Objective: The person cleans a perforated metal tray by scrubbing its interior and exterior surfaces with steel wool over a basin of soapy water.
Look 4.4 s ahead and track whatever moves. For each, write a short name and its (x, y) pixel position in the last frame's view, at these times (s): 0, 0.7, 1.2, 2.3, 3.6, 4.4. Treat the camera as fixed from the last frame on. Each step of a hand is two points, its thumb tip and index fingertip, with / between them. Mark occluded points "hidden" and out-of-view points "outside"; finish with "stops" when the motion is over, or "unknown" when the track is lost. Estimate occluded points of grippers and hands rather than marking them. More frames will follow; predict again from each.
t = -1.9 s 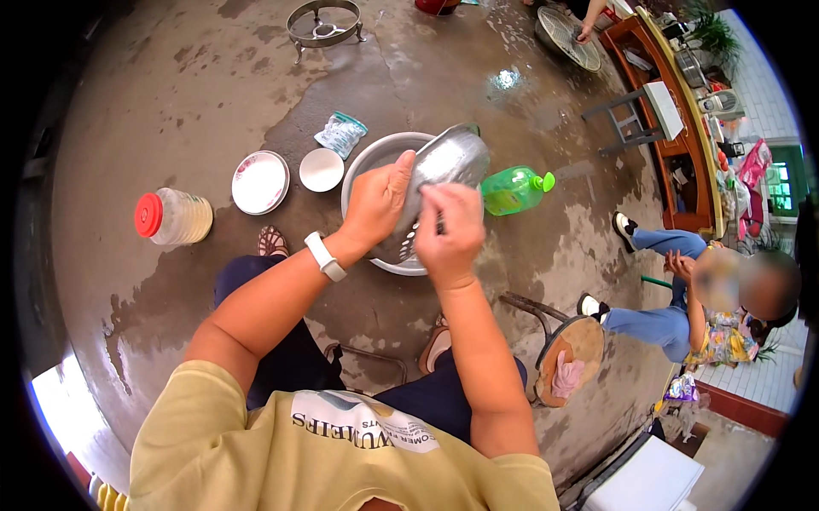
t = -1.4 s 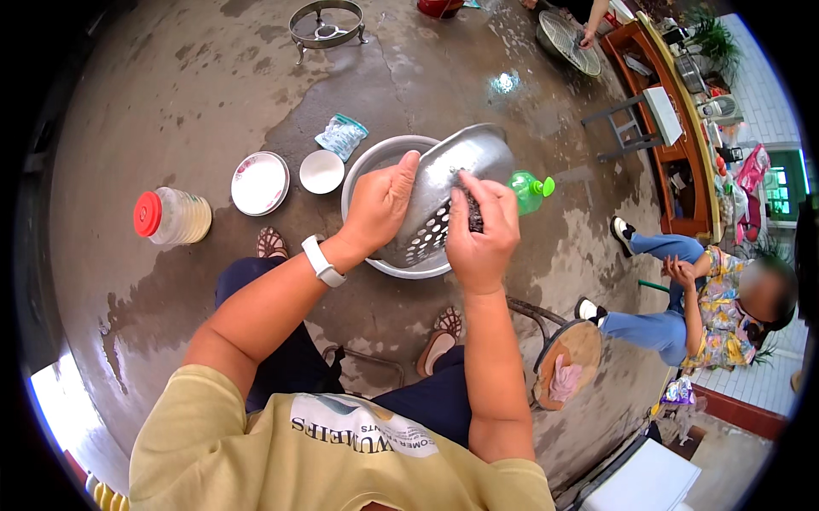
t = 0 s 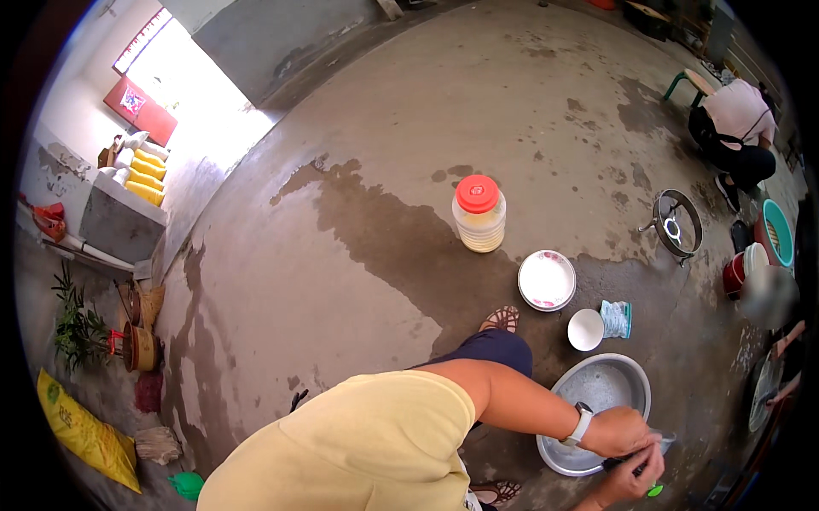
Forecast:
perforated metal steamer tray: (640, 447) (636, 452) (620, 462) (625, 456) (624, 460) (610, 449)
steel wool scrubber: (636, 468) (615, 471) (637, 478) (632, 474) (624, 498) (597, 476)
left hand: (656, 432)/(627, 442) (644, 441)/(621, 444) (631, 445)/(608, 442) (637, 436)/(613, 434) (650, 419)/(620, 423) (642, 431)/(615, 426)
right hand: (655, 442)/(659, 442) (630, 451)/(638, 452) (651, 464)/(654, 462) (652, 457)/(656, 456) (663, 482)/(665, 487) (640, 464)/(636, 465)

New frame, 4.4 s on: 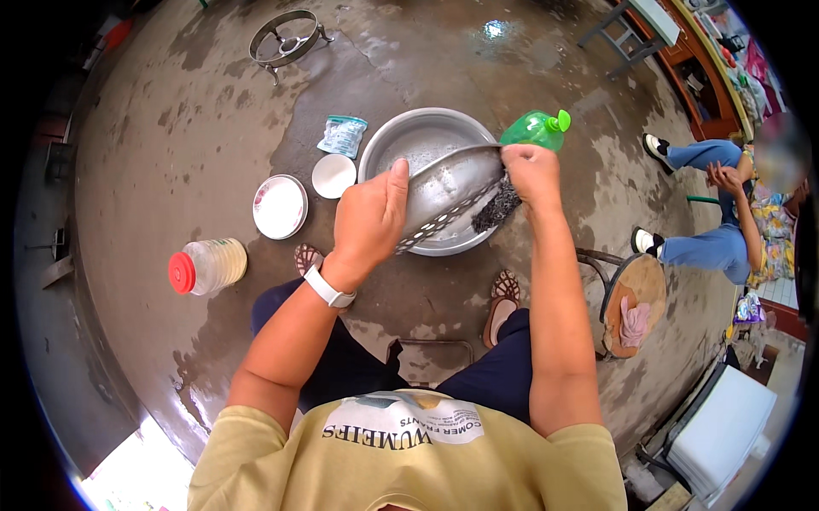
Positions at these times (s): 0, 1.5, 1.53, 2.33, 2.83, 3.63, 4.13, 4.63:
perforated metal steamer tray: (444, 198) (443, 217) (442, 217) (445, 206) (447, 190) (431, 211) (425, 226) (440, 201)
steel wool scrubber: (496, 207) (501, 156) (500, 155) (509, 207) (530, 208) (484, 154) (438, 178) (491, 183)
left hand: (405, 166)/(397, 198) (400, 167)/(395, 205) (401, 168)/(395, 206) (393, 169)/(387, 205) (359, 159)/(368, 188) (392, 169)/(387, 201) (397, 164)/(394, 195) (404, 165)/(393, 196)
right hand: (502, 148)/(505, 151) (478, 150)/(481, 154) (481, 151)/(484, 153) (505, 153)/(510, 148) (524, 145)/(518, 139) (480, 144)/(484, 146) (416, 177)/(420, 174) (494, 145)/(496, 143)

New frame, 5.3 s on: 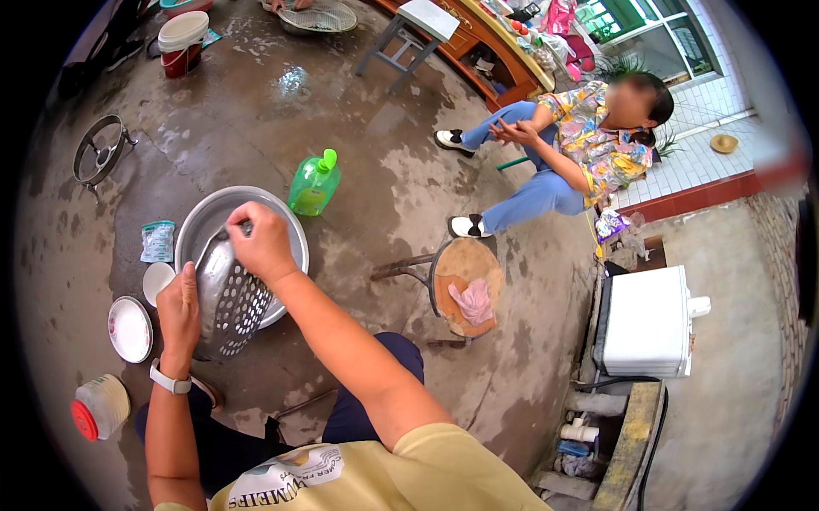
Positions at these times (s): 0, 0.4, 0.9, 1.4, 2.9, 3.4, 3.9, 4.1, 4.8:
perforated metal steamer tray: (230, 294) (235, 280) (240, 307) (231, 292) (228, 254) (228, 272) (232, 268) (234, 279) (233, 261)
steel wool scrubber: (246, 229) (294, 256) hidden hidden (252, 285) (287, 259) (312, 254) (306, 257) (257, 281)
left hand: (186, 267)/(187, 293) (172, 277)/(175, 303) (185, 274)/(189, 294) (191, 264)/(196, 291) (167, 259)/(191, 289) (165, 265)/(179, 295) (155, 265)/(169, 270) (179, 263)/(183, 285) (173, 266)/(191, 292)
right hand: (230, 228)/(234, 225) (278, 209)/(275, 198) (244, 232)/(240, 228) (237, 225)/(242, 224) (192, 290)/(192, 289) (273, 197)/(278, 193) (288, 192)/(285, 185) (274, 200)/(272, 194) (195, 291)/(193, 288)

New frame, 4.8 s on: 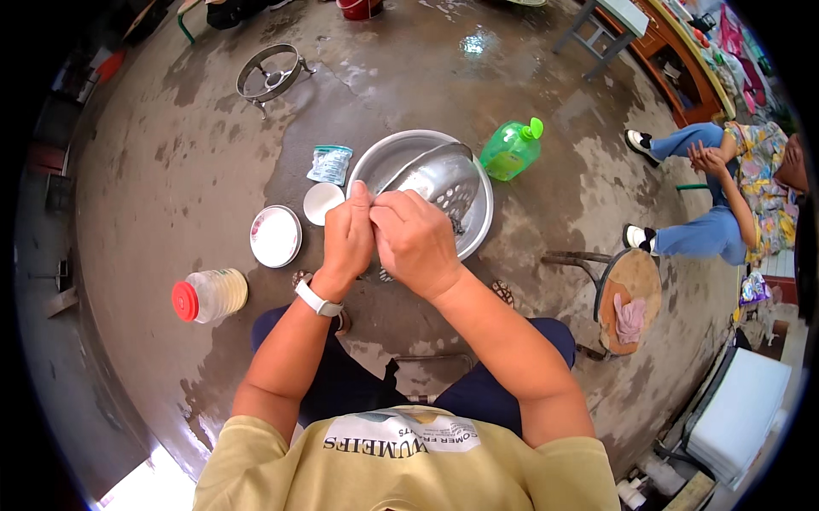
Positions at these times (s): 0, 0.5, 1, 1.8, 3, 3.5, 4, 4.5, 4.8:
perforated metal steamer tray: (431, 198) (425, 208) (415, 203) (412, 218) (412, 216) (407, 215) (408, 225) (408, 225) (417, 204)
steel wool scrubber: (456, 226) (499, 163) (494, 178) (485, 206) (468, 219) (457, 215) (455, 167) (455, 221) (447, 227)
left hand: (363, 185)/(372, 216) (375, 186)/(371, 215) (367, 180)/(367, 211) (343, 187)/(350, 205) (349, 190)/(351, 222) (362, 187)/(360, 218) (370, 193)/(364, 223) (372, 198)/(366, 228) (356, 188)/(364, 221)
right hand: (382, 216)/(381, 213) (481, 153)/(483, 154) (399, 191)/(400, 185) (465, 150)/(462, 144) (473, 158)/(475, 158) (397, 188)/(396, 190) (432, 163)/(438, 165) (457, 157)/(467, 161) (377, 207)/(385, 214)

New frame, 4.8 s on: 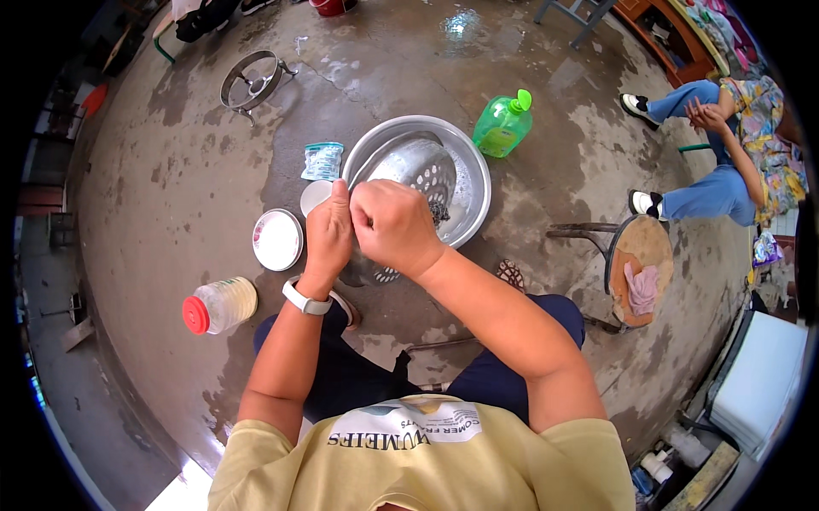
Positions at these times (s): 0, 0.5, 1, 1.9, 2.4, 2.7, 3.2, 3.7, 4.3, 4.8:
perforated metal steamer tray: (407, 192) (404, 205) (403, 203) (405, 186) (389, 208) (391, 215) (409, 192) (405, 196) (398, 177) (395, 204)
steel wool scrubber: (438, 212) (453, 202) (458, 205) (443, 214) (405, 179) (403, 184) (449, 202) (470, 188) (503, 195) (460, 137)
left hand: (342, 183)/(356, 214) (347, 189)/(351, 221) (348, 181)/(340, 203) (331, 183)/(352, 209) (338, 183)/(354, 211) (340, 186)/(352, 217) (347, 185)/(356, 215) (351, 190)/(342, 220) (292, 180)/(307, 191) (333, 180)/(339, 204)
right hand: (364, 199)/(373, 205) (452, 132)/(461, 124) (459, 139)/(449, 132) (363, 201)/(358, 196) (393, 170)/(395, 169) (398, 172)/(402, 172) (377, 190)/(382, 192) (466, 128)/(470, 121) (488, 124)/(481, 117) (448, 130)/(447, 120)

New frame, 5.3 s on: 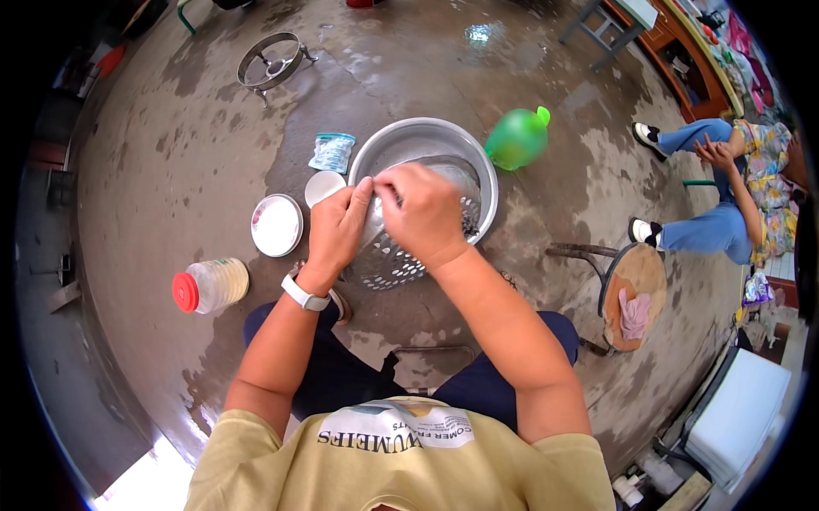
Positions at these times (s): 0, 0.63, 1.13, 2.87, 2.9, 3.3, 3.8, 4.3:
perforated metal steamer tray: (407, 230) (409, 232) (414, 233) (404, 159) (404, 159) (426, 156) (406, 165) (417, 168)
steel wool scrubber: (394, 197) (425, 173) (447, 165) (484, 193) (486, 192) (465, 201) (483, 201) (517, 203)
left hand: (369, 182)/(366, 206) (375, 179)/(366, 209) (377, 181)/(369, 211) (298, 175)/(330, 177) (293, 175)/(327, 174) (349, 186)/(349, 214) (298, 180)/(329, 183) (301, 159)/(323, 162)
right hand: (388, 181)/(390, 178) (415, 165)/(421, 165) (427, 163)/(432, 162) (505, 132)/(499, 137) (506, 129)/(501, 134) (381, 184)/(377, 181) (506, 133)/(501, 132) (513, 125)/(500, 131)

